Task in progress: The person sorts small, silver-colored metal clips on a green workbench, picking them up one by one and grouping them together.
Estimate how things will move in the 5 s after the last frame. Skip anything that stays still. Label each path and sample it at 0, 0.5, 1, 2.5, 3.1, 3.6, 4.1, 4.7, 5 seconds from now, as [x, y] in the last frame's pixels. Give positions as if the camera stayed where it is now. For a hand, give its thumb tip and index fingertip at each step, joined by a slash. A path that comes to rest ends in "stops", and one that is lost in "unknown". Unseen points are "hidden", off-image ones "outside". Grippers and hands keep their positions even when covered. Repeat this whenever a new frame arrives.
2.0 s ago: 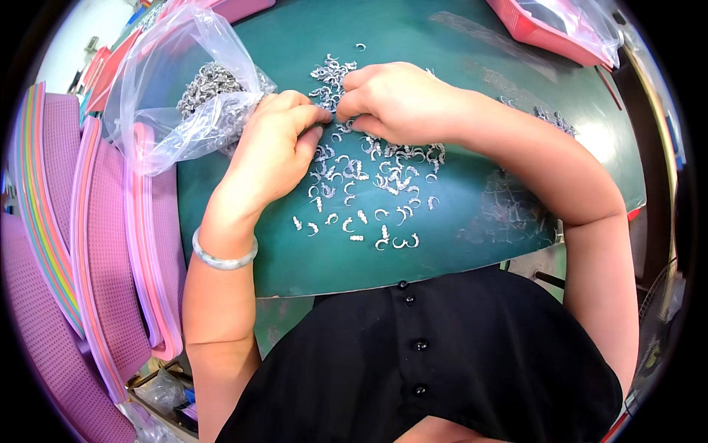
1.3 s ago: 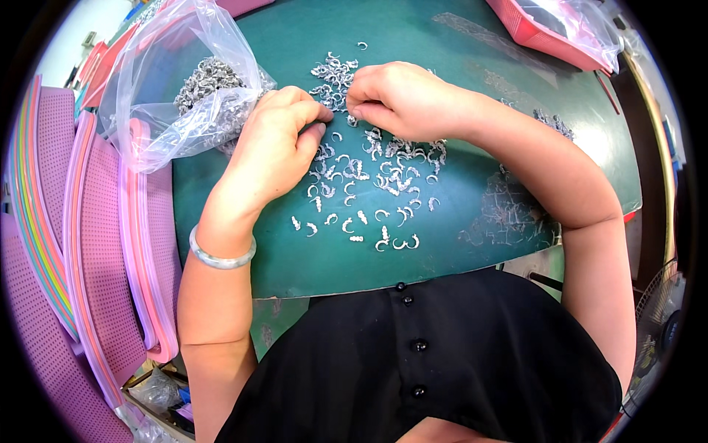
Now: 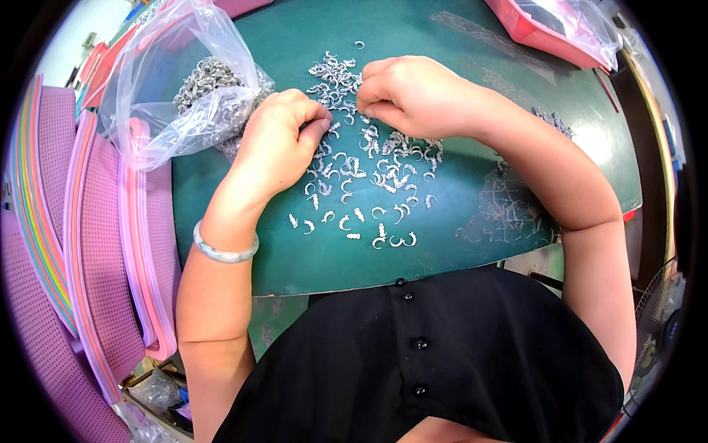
left hand: [321, 124]/[324, 120] [302, 118]/[318, 109] [301, 126]/[315, 120] [286, 137]/[303, 130] [308, 121]/[305, 115] [296, 119]/[298, 114] [283, 129]/[306, 113] [283, 126]/[304, 104] [280, 122]/[299, 100]
right hand: [376, 109]/[368, 109] [377, 105]/[356, 108] [385, 104]/[368, 109] [372, 105]/[354, 107] [336, 116]/[333, 112] [337, 113]/[337, 109] [351, 100]/[343, 102] [351, 100]/[335, 102] [353, 94]/[337, 96]

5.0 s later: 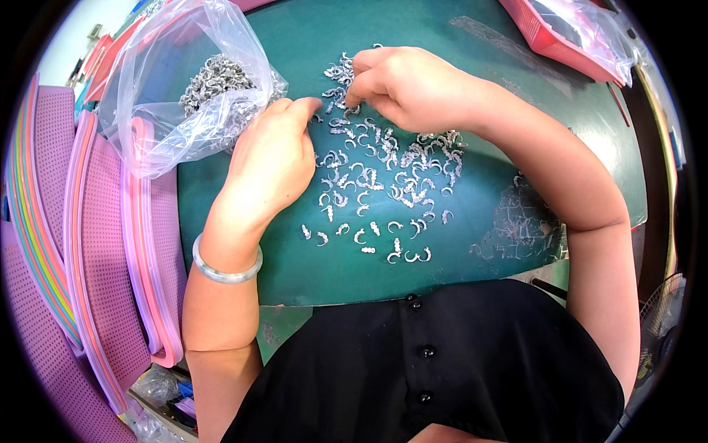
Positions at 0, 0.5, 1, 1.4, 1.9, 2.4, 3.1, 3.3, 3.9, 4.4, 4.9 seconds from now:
left hand: [295, 125]/[315, 102] [295, 129]/[312, 105] [297, 132]/[307, 116] [301, 132]/[325, 107] [298, 129]/[320, 102] [299, 130]/[319, 105] [306, 126]/[327, 86] [310, 111]/[329, 74] [312, 105]/[342, 80] [319, 95]/[341, 77] [333, 102]/[356, 86]
right hand: [373, 99]/[355, 100] [389, 101]/[372, 103] [387, 99]/[369, 101] [384, 101]/[362, 101] [376, 97]/[353, 97] [375, 91]/[352, 92] [394, 61]/[370, 64] [388, 70]/[356, 74] [400, 57]/[370, 60] [396, 60]/[363, 63] [400, 59]/[383, 62]

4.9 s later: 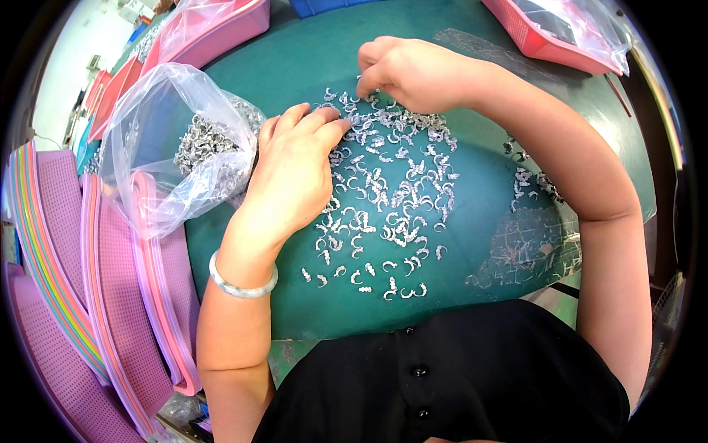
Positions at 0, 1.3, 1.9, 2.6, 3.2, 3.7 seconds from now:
left hand: [321, 143]/[343, 123] [318, 159]/[340, 135] [321, 159]/[337, 134] [331, 164]/[338, 133] stops
right hand: [386, 87]/[370, 92] [407, 74]/[382, 78] [405, 71]/[377, 74] [405, 70]/[369, 75] [418, 72]/[396, 85] [429, 80]/[413, 92]

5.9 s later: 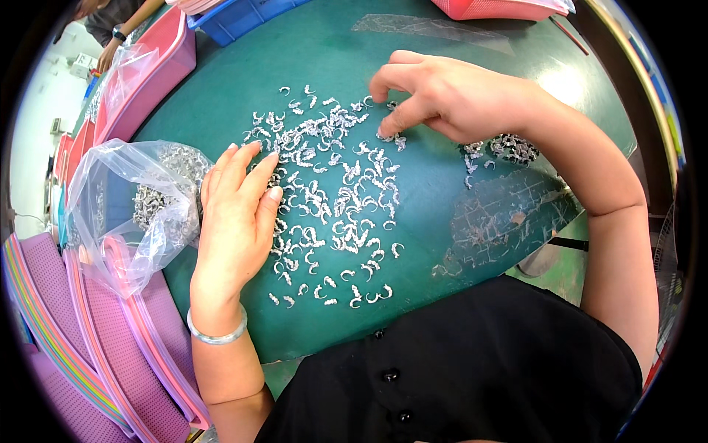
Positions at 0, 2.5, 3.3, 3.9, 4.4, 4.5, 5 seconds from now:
right hand: [424, 116]/[393, 127] [372, 119]/[347, 125] [374, 117]/[350, 127] [364, 130]/[334, 141] [358, 126]/[328, 136] [359, 121]/[329, 129] [355, 120]/[322, 129]

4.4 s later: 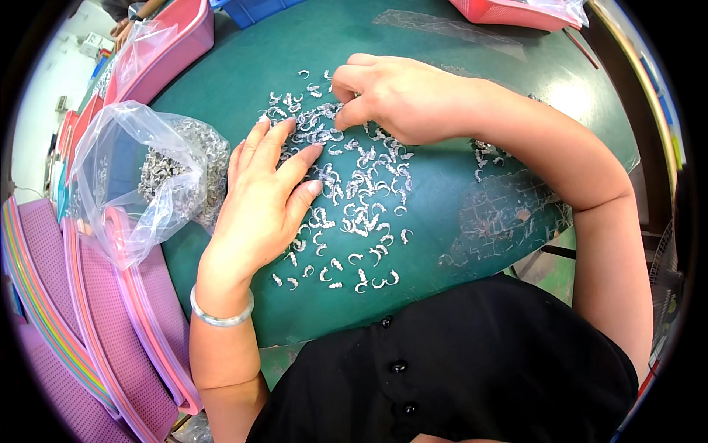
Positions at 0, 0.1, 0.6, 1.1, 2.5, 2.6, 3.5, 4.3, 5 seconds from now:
small curved silver clip: hidden hidden hidden hidden [408, 149] [412, 149] [427, 140] [441, 140] [453, 162]
right hand: [376, 116]/[346, 122] [377, 111]/[347, 116] [373, 110]/[340, 115] [371, 119]/[333, 128] [435, 133]/[422, 143] [438, 132]/[427, 141] [453, 126]/[443, 133] [451, 133]/[452, 129] [434, 132]/[429, 126]

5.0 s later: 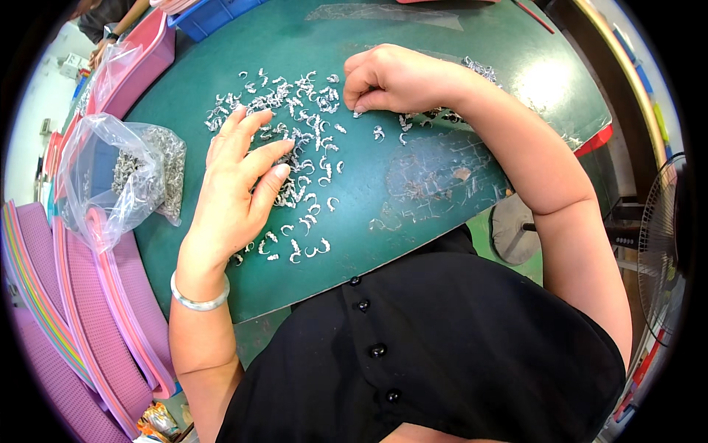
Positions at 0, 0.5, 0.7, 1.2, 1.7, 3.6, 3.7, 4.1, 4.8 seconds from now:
small curved silver clip: [357, 114] [351, 105] [351, 103] [392, 88] hidden hidden hidden hidden hidden
right hand: [361, 109]/[357, 104] [357, 101]/[360, 98] [356, 99]/[360, 96] [398, 83]/[401, 78] [359, 92]/[351, 89] [346, 109]/[349, 102] [346, 108]/[350, 103] [347, 109]/[351, 103] [360, 83]/[349, 90]

